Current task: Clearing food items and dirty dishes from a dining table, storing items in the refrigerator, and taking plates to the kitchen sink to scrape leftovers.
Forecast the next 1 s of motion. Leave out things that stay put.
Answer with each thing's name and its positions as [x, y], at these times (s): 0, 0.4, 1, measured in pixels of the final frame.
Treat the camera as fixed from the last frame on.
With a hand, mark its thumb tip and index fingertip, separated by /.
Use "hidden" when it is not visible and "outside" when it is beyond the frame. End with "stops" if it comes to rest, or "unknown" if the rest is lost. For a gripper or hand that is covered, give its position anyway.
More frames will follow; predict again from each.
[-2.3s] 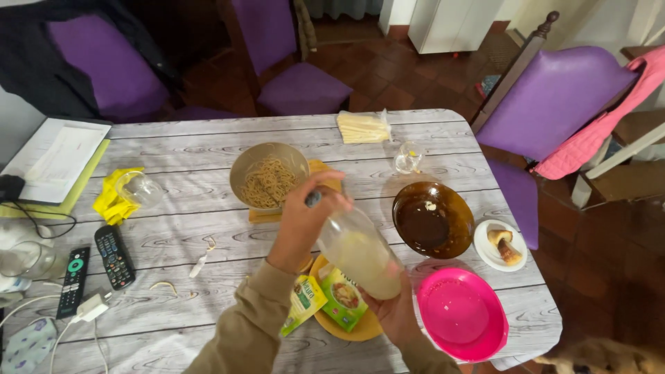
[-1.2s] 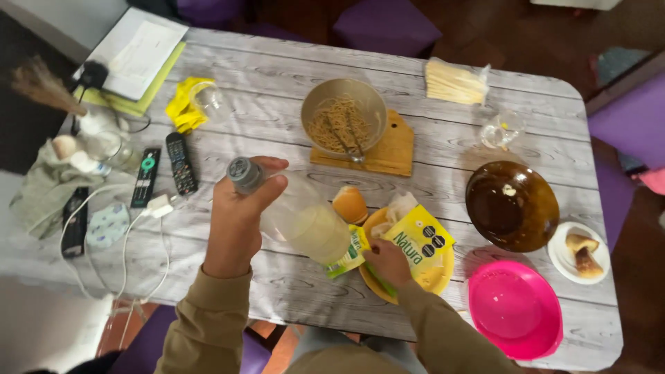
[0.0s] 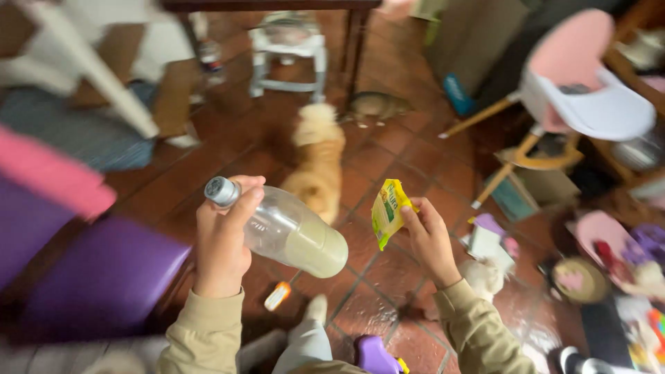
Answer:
clear plastic bottle with pale drink: [288, 231] [357, 103] [420, 10]
small yellow sauce pouch: [390, 212] [425, 120] [470, 35]
left hand: [253, 195]/[256, 182] [343, 74]/[344, 72] outside
right hand: [404, 210]/[398, 210] [442, 135]/[437, 137] [483, 50]/[478, 53]

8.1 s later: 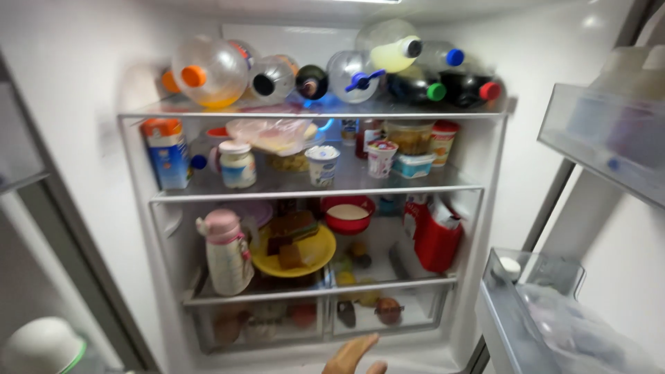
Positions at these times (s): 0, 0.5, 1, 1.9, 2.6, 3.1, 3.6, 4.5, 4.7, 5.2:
plain steel refrigerator door: [42, 249] hidden hidden [170, 266] [140, 315] stops
steel refrigerator door with water dispenser: [597, 223] [485, 288] [411, 330] [425, 220] [381, 327] stops

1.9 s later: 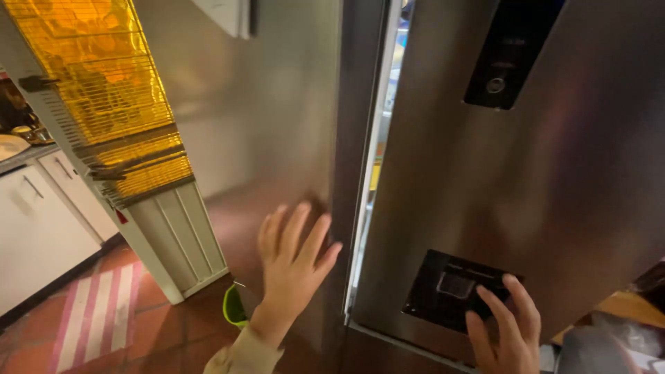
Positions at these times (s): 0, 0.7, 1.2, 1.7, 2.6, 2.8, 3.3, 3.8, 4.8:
plain steel refrigerator door: [265, 145] [247, 191] stops
steel refrigerator door with water dispenser: [504, 177] [420, 263] stops
left hand: [335, 244]/[321, 219] [486, 253]/[476, 220] outside unknown
right hand: [472, 313]/[485, 293] outside outside unknown

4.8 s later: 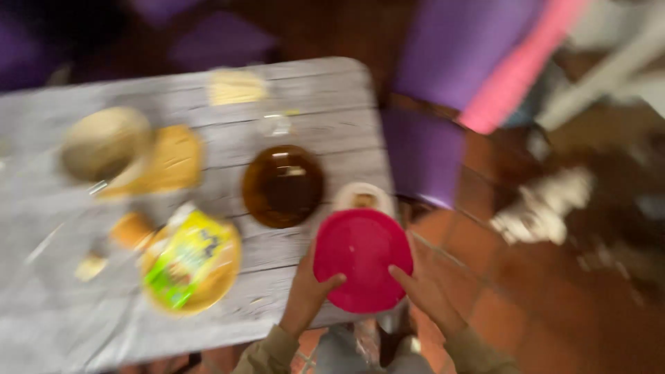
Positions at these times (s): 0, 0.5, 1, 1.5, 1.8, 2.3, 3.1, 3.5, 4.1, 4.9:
pink plastic bowl: [363, 260] outside outside outside outside outside outside outside outside outside
left hand: [347, 278]/[325, 235] outside/[612, 315] outside outside outside outside outside outside outside outside
right hand: [390, 269]/[406, 233] outside outside outside outside outside outside outside outside outside

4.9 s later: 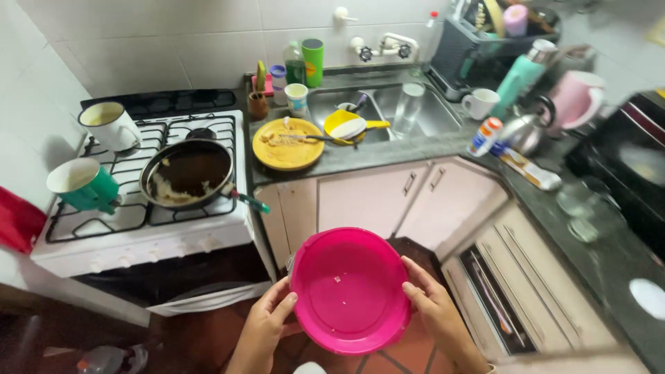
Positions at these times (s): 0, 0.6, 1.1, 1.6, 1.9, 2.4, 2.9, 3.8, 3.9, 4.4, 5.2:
pink plastic bowl: [349, 290] [340, 118] [352, 66] [343, 76] [340, 77] [326, 67] hidden hidden hidden hidden hidden
left hand: [293, 293]/[298, 277] [307, 132]/[308, 133] [327, 88]/[322, 90] [328, 110]/[319, 104] [330, 115]/[317, 110] [327, 126]/[315, 127] [312, 295]/[288, 305] unknown
right hand: [404, 286]/[400, 261] [379, 137]/[375, 136] [379, 79]/[376, 75] [365, 84]/[364, 79] [361, 86]/[358, 82] [327, 117]/[322, 112] [286, 258]/[274, 261] unknown

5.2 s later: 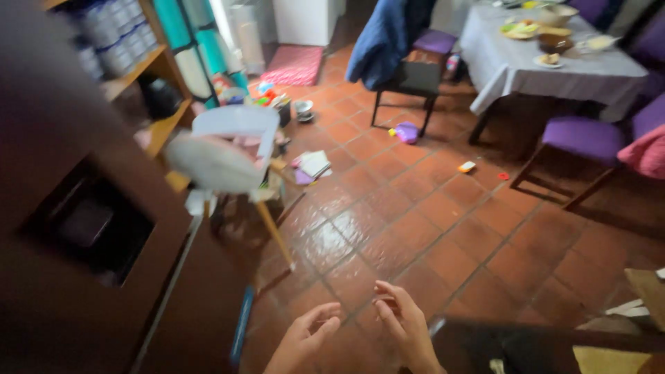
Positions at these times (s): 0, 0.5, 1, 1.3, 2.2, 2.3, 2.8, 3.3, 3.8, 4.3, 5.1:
yellow plate: [519, 31] [519, 31] [519, 31] [519, 31] [519, 31] [519, 31] [519, 31] [518, 31] [519, 27] [527, 32] [492, 74]
large yellow-green Natura pouch: [521, 28] [521, 28] [521, 28] [521, 28] [521, 28] [521, 28] [521, 28] [522, 28] [523, 25] [532, 30] [496, 71]
crumpled white napkins: hidden hidden hidden hidden [534, 23] [534, 23] [534, 23] [535, 22] [539, 19] [557, 25] [511, 68]
left hand: [334, 324]/[338, 308] [377, 169]/[381, 170] [428, 92]/[432, 95] [445, 65]/[448, 69] [492, 9]/[494, 14] [497, 8]/[499, 14] [515, 8]/[515, 15] [516, 18]/[513, 23] [519, 12]/[518, 20] [538, 15]/[536, 25] [533, 64]/[524, 79]
right hand: [381, 305]/[379, 285] [415, 170]/[419, 163] [459, 107]/[463, 105] [471, 72]/[475, 69] [509, 26]/[512, 25] [514, 25]/[517, 24] [529, 26]/[530, 28] [525, 35]/[526, 40] [525, 33]/[525, 37] [524, 37]/[528, 43] [469, 69]/[470, 78]

